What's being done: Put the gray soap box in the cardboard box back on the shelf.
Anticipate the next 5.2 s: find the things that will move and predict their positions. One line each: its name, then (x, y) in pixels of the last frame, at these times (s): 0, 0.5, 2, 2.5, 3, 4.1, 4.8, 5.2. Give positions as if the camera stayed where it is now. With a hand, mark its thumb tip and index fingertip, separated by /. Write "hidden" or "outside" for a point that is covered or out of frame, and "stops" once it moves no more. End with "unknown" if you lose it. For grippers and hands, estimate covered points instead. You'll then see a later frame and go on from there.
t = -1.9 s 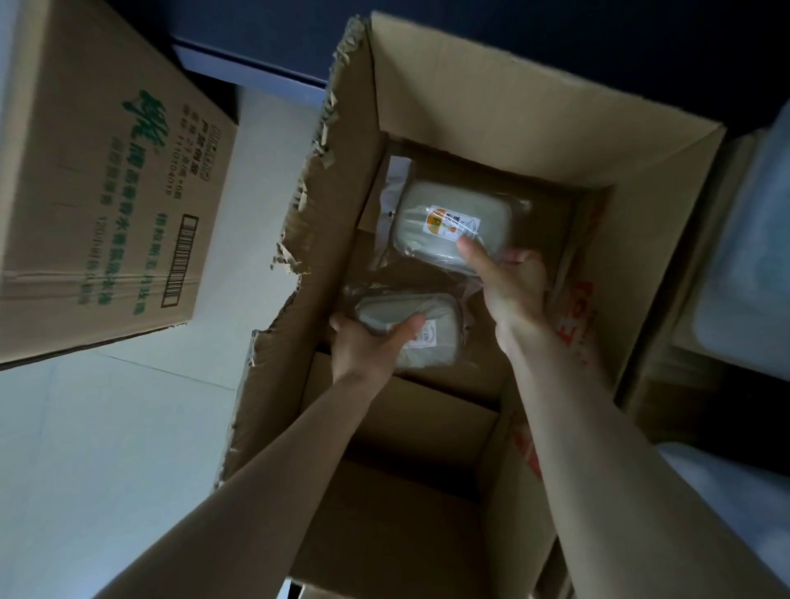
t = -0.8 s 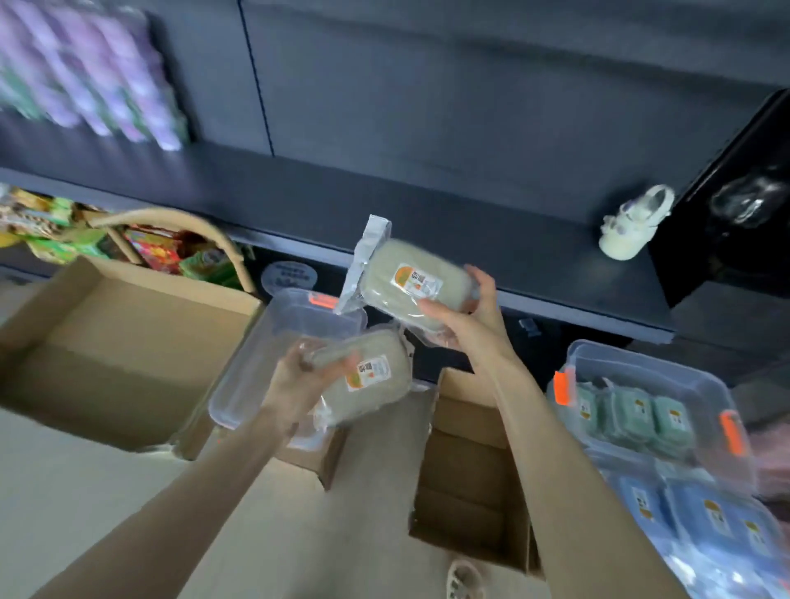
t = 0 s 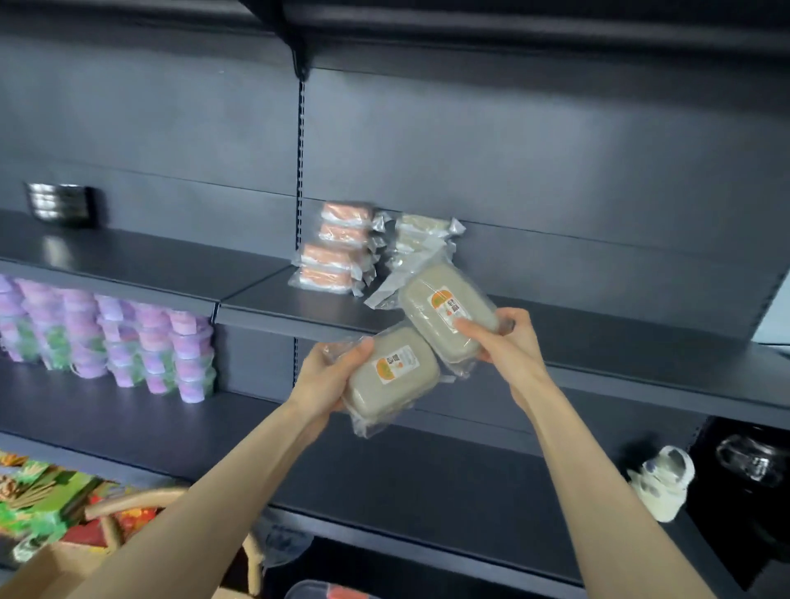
gray soap box in plastic wrap: (393, 373) (393, 297) (412, 291) (409, 293) (409, 291) (411, 294) (404, 286) (409, 293)
gray soap box in plastic wrap: (448, 310) (438, 267) (418, 264) (411, 267) (410, 267) (410, 267) (406, 264) (416, 272)
left hand: (374, 341)/(377, 355) (387, 295)/(388, 281) (403, 259)/(391, 267) (398, 276)/(386, 257) (393, 273)/(385, 262) (396, 286)/(384, 281) (386, 278)/(384, 263) (417, 225)/(419, 190)
right hand: (452, 319)/(486, 310) (437, 274)/(460, 273) (436, 260)/(444, 259) (419, 280)/(431, 257) (416, 277)/(425, 257) (419, 277)/(426, 256) (423, 267)/(435, 243) (473, 233)/(490, 202)

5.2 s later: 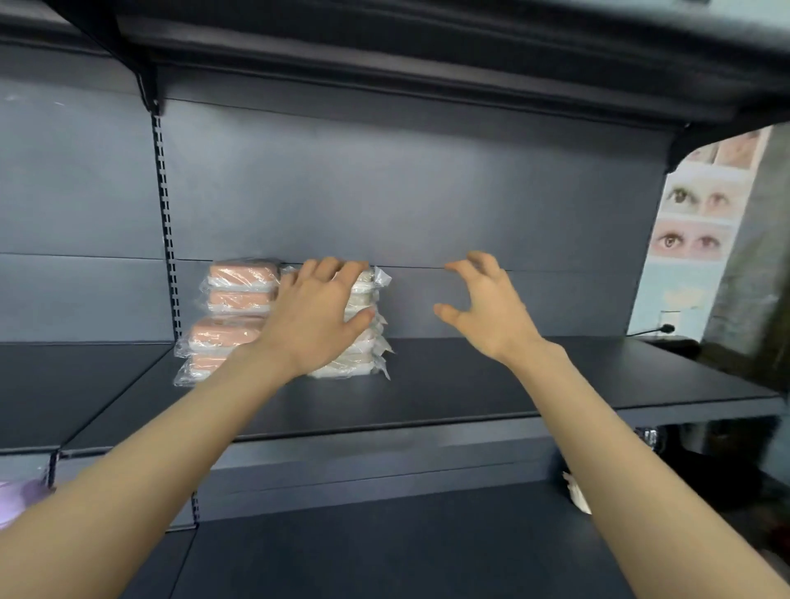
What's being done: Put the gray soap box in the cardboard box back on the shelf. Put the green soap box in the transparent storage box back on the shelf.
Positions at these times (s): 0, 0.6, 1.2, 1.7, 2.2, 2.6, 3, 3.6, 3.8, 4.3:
left hand: (374, 303)/(366, 257) outside outside outside outside outside outside outside outside outside
right hand: (436, 300)/(445, 261) outside outside outside outside outside outside outside outside outside

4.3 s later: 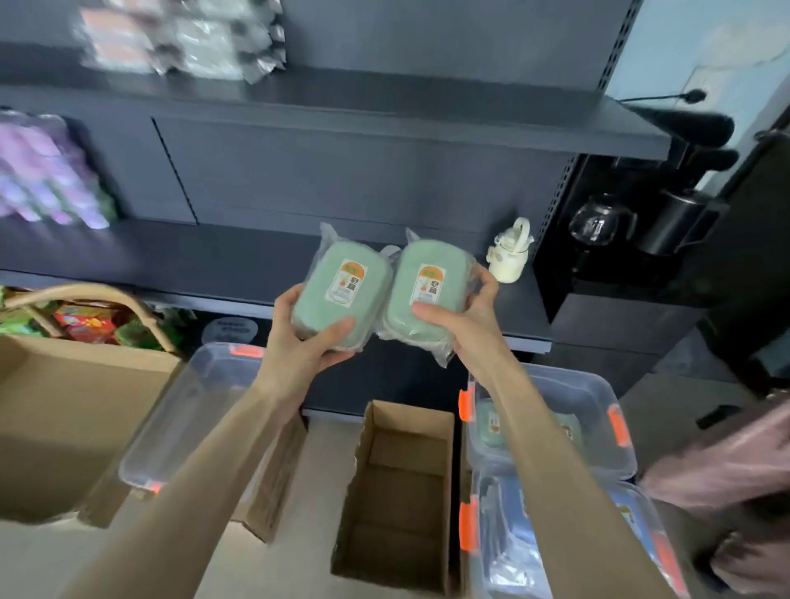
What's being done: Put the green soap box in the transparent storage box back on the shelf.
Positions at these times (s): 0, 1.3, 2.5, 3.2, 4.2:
green soap box in plastic wrap: (343, 293) (308, 53) (331, 64) (333, 69) (326, 58)
green soap box in plastic wrap: (427, 291) (351, 13) (324, 27) stops
left hand: (355, 325)/(317, 287) (294, 45)/(280, 36) (307, 39)/(302, 36) (318, 60)/(305, 52) (309, 48)/(287, 17)
right hand: (411, 308)/(460, 263) outside (337, 37)/(350, 18) (336, 36)/(340, 13) (337, 35)/(343, 3)

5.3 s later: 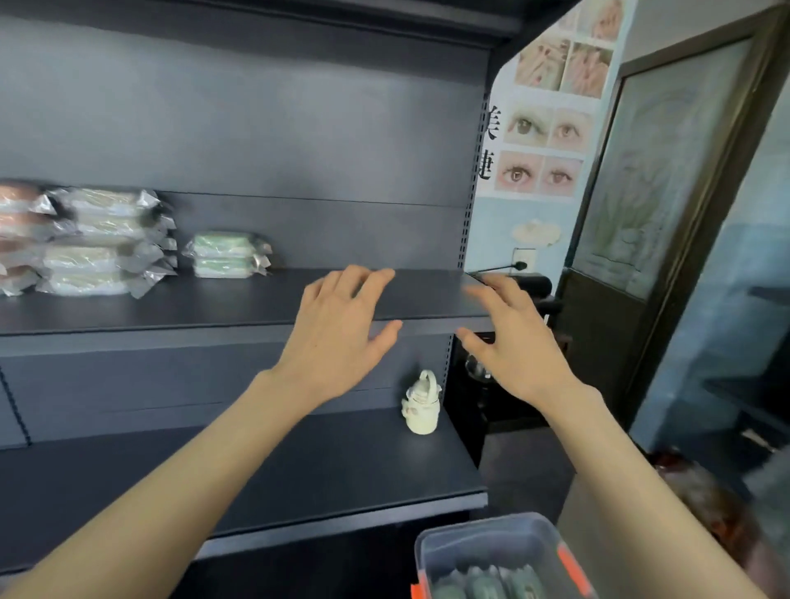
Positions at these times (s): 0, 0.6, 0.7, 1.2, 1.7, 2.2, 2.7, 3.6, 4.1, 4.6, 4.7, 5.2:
green soap box in plastic wrap: (485, 587) (485, 587) (485, 587) (485, 587) (485, 587) outside (495, 571) outside (47, 563) (88, 335) (113, 316) (177, 254)
green soap box in plastic wrap: (523, 585) (523, 585) (523, 585) (523, 585) (523, 585) (530, 598) (536, 562) (520, 532) (232, 472) (173, 282) (183, 264) (221, 219)
left hand: (396, 319)/(387, 269) (602, 514)/(576, 460) (609, 539)/(581, 487) (535, 575)/(514, 552) outside outside (506, 578)/(477, 576) outside/(423, 589) outside (52, 350)/(24, 313) (83, 325)/(49, 289) (155, 250)/(128, 237)
right hand: (460, 324)/(463, 282) (648, 508)/(636, 463) (648, 526)/(633, 483) (574, 562)/(564, 538) outside/(533, 586) outside/(536, 593) (528, 571)/(537, 561) (525, 516)/(535, 454) (246, 458)/(305, 410) (167, 283)/(236, 251) (181, 265)/(243, 246) (226, 215)/(251, 194)

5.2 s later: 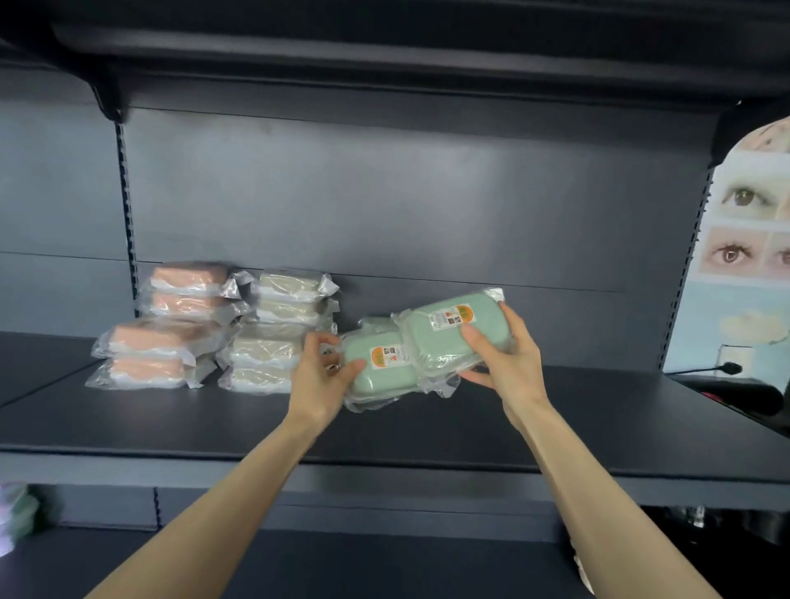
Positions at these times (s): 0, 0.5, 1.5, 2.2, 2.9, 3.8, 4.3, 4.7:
green soap box in plastic wrap: (380, 363) (393, 304) (394, 319) (393, 319) (392, 318) (400, 320) stops
green soap box in plastic wrap: (457, 331) (434, 282) (394, 288) (391, 289) (392, 288) (429, 311) stops
left hand: (362, 360)/(337, 344) (379, 294)/(372, 282) (392, 320)/(374, 310) (384, 321)/(367, 312) (380, 323)/(362, 311) (527, 349)/(501, 281) outside outside
right hand: (462, 327)/(487, 298) (439, 291)/(458, 269) (401, 295)/(404, 276) (400, 294)/(402, 275) (399, 291)/(406, 269) (606, 346)/(605, 294) outside outside

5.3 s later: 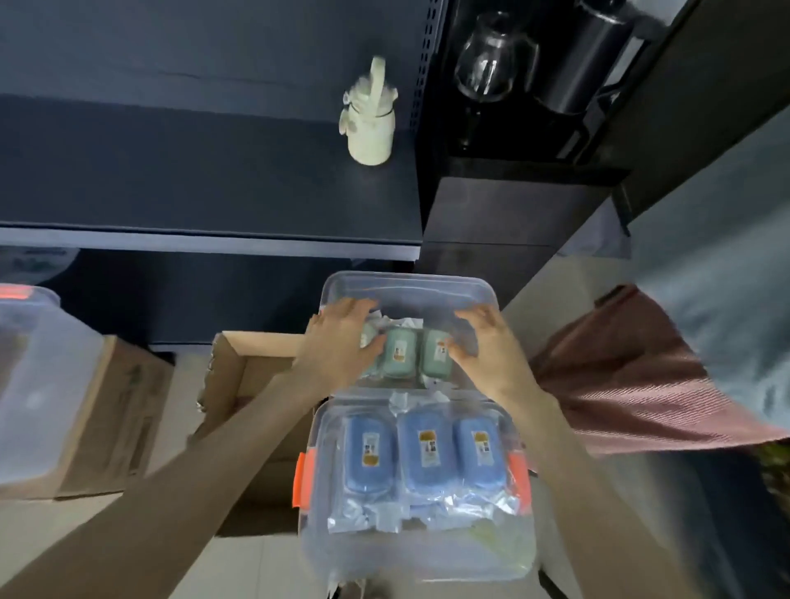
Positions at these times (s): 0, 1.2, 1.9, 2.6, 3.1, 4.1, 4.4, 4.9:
green soap box in plastic wrap: (368, 340) (360, 342) (376, 335) (309, 390) outside hidden outside outside
green soap box in plastic wrap: (437, 353) (438, 356) (435, 329) (438, 351) hidden hidden hidden outside
left hand: (382, 330)/(373, 296) (378, 348)/(343, 336) (395, 335)/(361, 326) (328, 431)/(276, 375) unknown
right hand: (446, 341)/(454, 313) (425, 356)/(454, 353) (424, 334)/(444, 326) (424, 376)/(473, 334) unknown

